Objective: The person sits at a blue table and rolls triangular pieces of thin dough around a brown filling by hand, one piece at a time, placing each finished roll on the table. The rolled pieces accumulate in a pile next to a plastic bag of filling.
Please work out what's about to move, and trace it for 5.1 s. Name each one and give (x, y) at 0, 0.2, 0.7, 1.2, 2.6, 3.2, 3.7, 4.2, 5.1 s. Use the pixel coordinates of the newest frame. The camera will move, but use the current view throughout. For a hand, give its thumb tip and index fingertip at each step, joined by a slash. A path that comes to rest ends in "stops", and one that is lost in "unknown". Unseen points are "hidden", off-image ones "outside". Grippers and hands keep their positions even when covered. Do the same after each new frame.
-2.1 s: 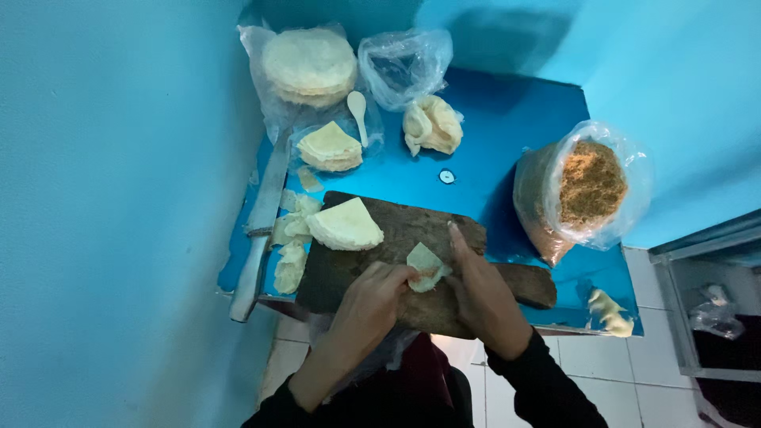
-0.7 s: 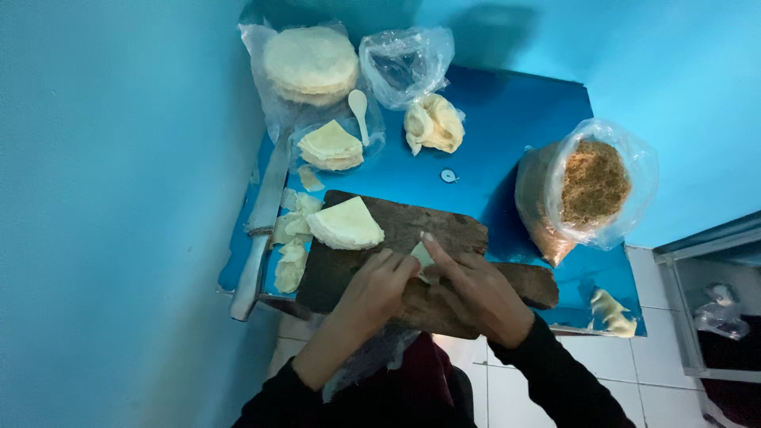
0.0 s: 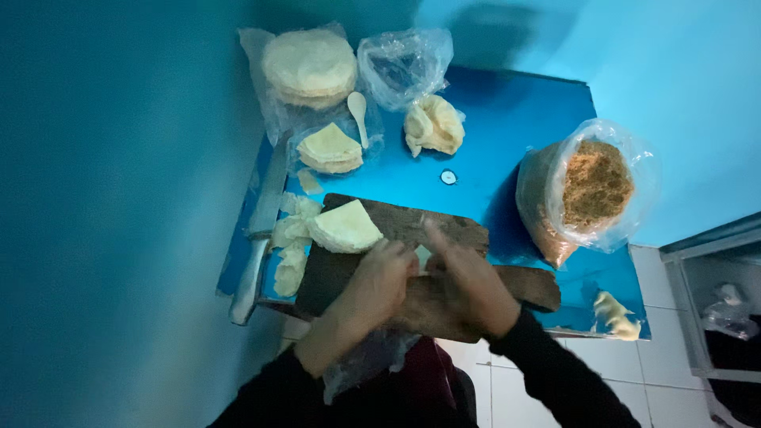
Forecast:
wooden cutting board: (404, 269) (404, 269) (404, 269) (404, 269) (390, 295) (585, 39) (535, 24) (497, 14) (486, 76)
stack of triangular dough wrappers: (346, 228) (346, 228) (346, 228) (346, 228) (242, 253) (203, 268) (238, 244) (247, 245) (370, 294)
thin dough wrapper roll: (422, 259) (422, 261) (415, 260) (407, 245) hidden (509, 269) stops
left hand: (405, 275)/(410, 270) (404, 271)/(406, 266) (397, 291)/(401, 278) (414, 287)/(401, 240) (237, 255)/(239, 241) (197, 266)/(201, 254) (239, 236)/(237, 230) (252, 237)/(241, 231) (375, 315)/(340, 255)
right hand: (442, 276)/(429, 221) (438, 276)/(427, 209) (431, 278)/(427, 221) (425, 265)/(415, 225) (478, 344)/(469, 269) (700, 123)/outside unknown

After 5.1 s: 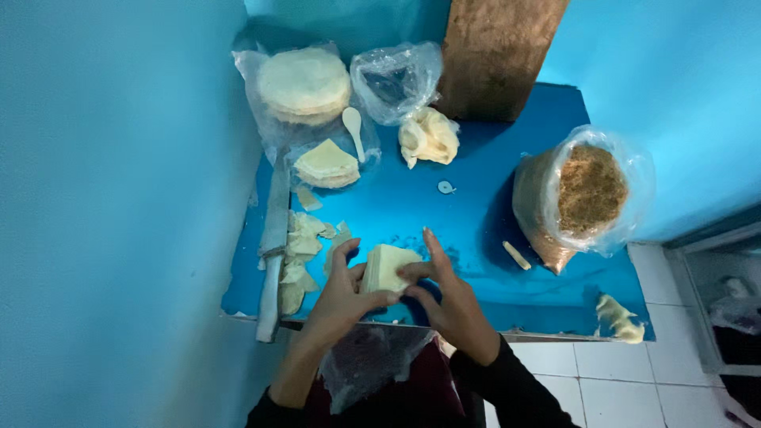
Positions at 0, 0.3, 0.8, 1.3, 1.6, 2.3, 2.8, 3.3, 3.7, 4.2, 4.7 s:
stack of triangular dough wrappers: (389, 270) (392, 270) (387, 271) (342, 250) stops
thin dough wrapper roll: hidden hidden (433, 258) (432, 270) (431, 271) (433, 268) (442, 214) (426, 272) stops
left hand: (397, 288)/(357, 237) (411, 293)/(357, 236) (384, 271)/(351, 236) (405, 291)/(413, 271) (419, 314)/(425, 289) (416, 305)/(417, 278) (419, 240)/(426, 226) (396, 297)/(405, 280) (393, 299)/(404, 283) stops
right hand: (406, 293)/(427, 229) (414, 283)/(431, 219) (461, 245)/(466, 219) (454, 283)/(453, 241) (474, 272)/(435, 246) (466, 273)/(443, 238) (474, 227)/(481, 181) (466, 270)/(431, 251) (467, 245)/(460, 232) (565, 195)/(580, 165) (449, 251)/(459, 216)

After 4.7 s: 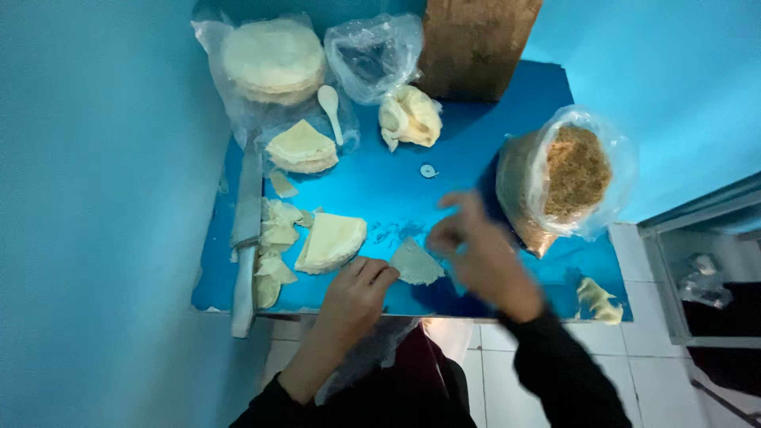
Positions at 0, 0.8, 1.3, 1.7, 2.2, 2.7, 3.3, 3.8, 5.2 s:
left hand: (384, 286)/(393, 275) (389, 283)/(392, 273) (386, 283)/(392, 272) (387, 279)/(389, 273) (387, 280)/(388, 273) (391, 282)/(393, 269) (392, 285)/(404, 270) (396, 266)/(405, 260) (390, 269)/(394, 254)
right hand: (443, 241)/(452, 206) (447, 271)/(444, 221) (570, 178)/(605, 111) (520, 195)/(549, 130) (415, 266)/(399, 217) (443, 268)/(441, 219) (435, 283)/(430, 225) (416, 266)/(405, 204) (427, 261)/(403, 222)

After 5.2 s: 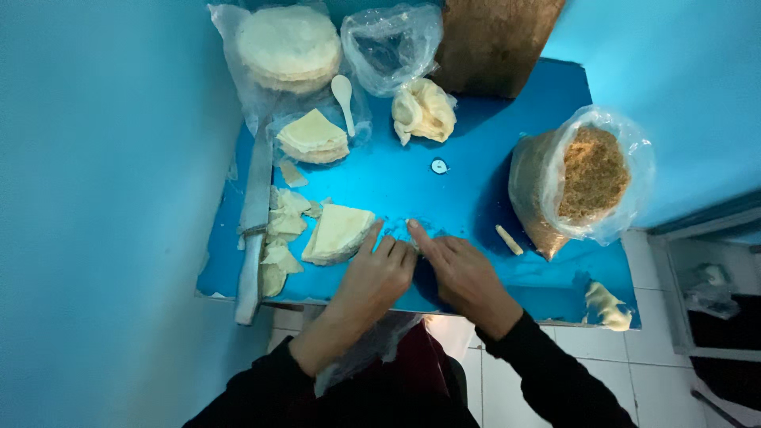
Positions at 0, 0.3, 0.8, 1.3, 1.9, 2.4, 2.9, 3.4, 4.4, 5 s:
thin dough wrapper roll: (416, 248) (414, 240) (412, 227) (483, 260) stops
thin dough wrapper roll: hidden hidden hidden (326, 228) (386, 192) (420, 258) (420, 267) (416, 268) (412, 269) (405, 266)
left hand: (399, 266)/(403, 251) (418, 269)/(405, 227) (348, 240)/(333, 215) (323, 257)/(309, 238) (335, 260)/(338, 240) (396, 289)/(406, 273) (402, 299)/(405, 278) (402, 301)/(406, 279) (389, 281)/(384, 266) (392, 276)/(381, 269)
right hand: (436, 259)/(415, 219) (428, 253)/(417, 216) (433, 242)/(418, 194) (361, 248)/(340, 202) (410, 183)/(415, 156) (447, 285)/(446, 245) (604, 336)/(594, 314) (448, 263)/(413, 242) (587, 156)/(608, 125) (415, 272)/(410, 239)

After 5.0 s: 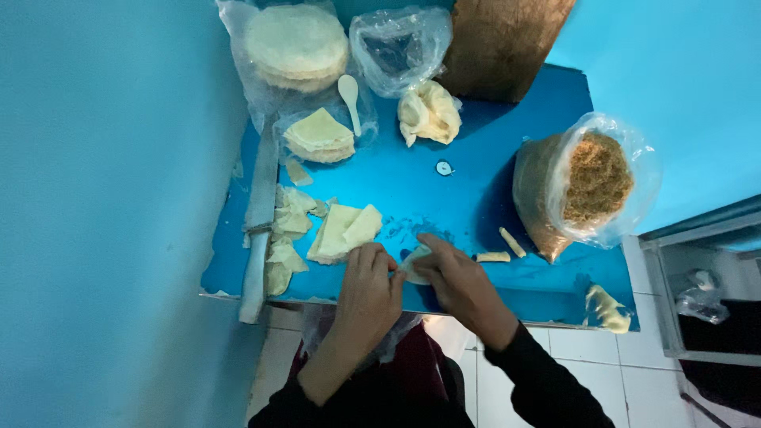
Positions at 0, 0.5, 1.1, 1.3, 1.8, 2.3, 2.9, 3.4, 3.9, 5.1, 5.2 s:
thin dough wrapper roll: (417, 265) (429, 267) (428, 265) (430, 259) (426, 257) (428, 256) (427, 254) (433, 237) (498, 244) stops
thin triangular dough wrapper: hidden hidden hidden hidden hidden hidden hidden hidden (357, 221) (434, 263) (436, 268)
left hand: (403, 275)/(392, 268) (410, 276)/(402, 274) (412, 289)/(422, 277) (413, 277)/(419, 270) (411, 278)/(414, 267) (408, 269)/(412, 261) (412, 281)/(414, 252) (373, 251)/(357, 221) (361, 233)/(355, 234) (421, 291)/(423, 272) (424, 299)/(424, 278)
right hand: (425, 272)/(421, 238) (458, 275)/(459, 231) (449, 287)/(448, 237) (435, 281)/(436, 226) (443, 277)/(435, 237) (447, 270)/(432, 227) (451, 273)/(435, 234) (442, 242)/(449, 198) (392, 252)/(388, 200) (485, 259)/(467, 225) (480, 266)/(454, 239)

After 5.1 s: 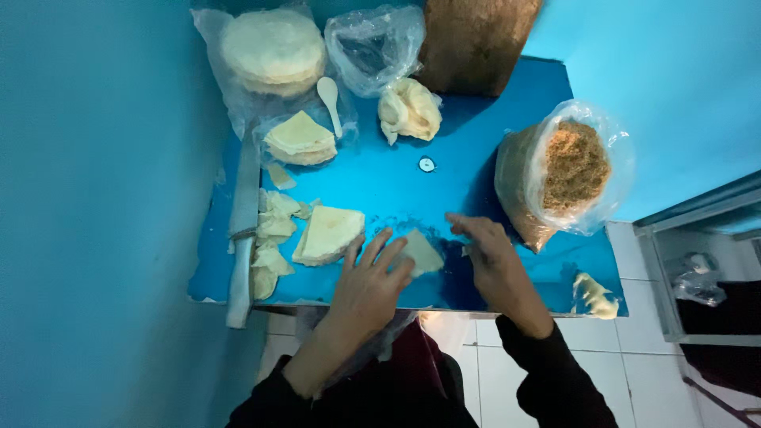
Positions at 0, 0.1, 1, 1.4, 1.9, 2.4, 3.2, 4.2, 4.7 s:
thin triangular dough wrapper: (420, 253) (422, 259) (417, 257) (416, 259) (415, 262) (407, 260) (404, 266) (411, 259) (414, 255)
left hand: (408, 282)/(409, 264) (412, 290)/(411, 269) (426, 315)/(420, 270) (432, 319)/(427, 277) (389, 272)/(379, 262) (392, 268)/(381, 264) (391, 267)/(388, 261) (394, 275)/(400, 265) (400, 267)/(407, 257)
right hand: (469, 247)/(449, 214) (465, 254)/(437, 229) (492, 239)/(477, 220) (563, 171)/(583, 139) (539, 189)/(544, 166) (421, 269)/(414, 232) (417, 267)/(396, 223) (431, 284)/(427, 226) (419, 263)/(411, 203)

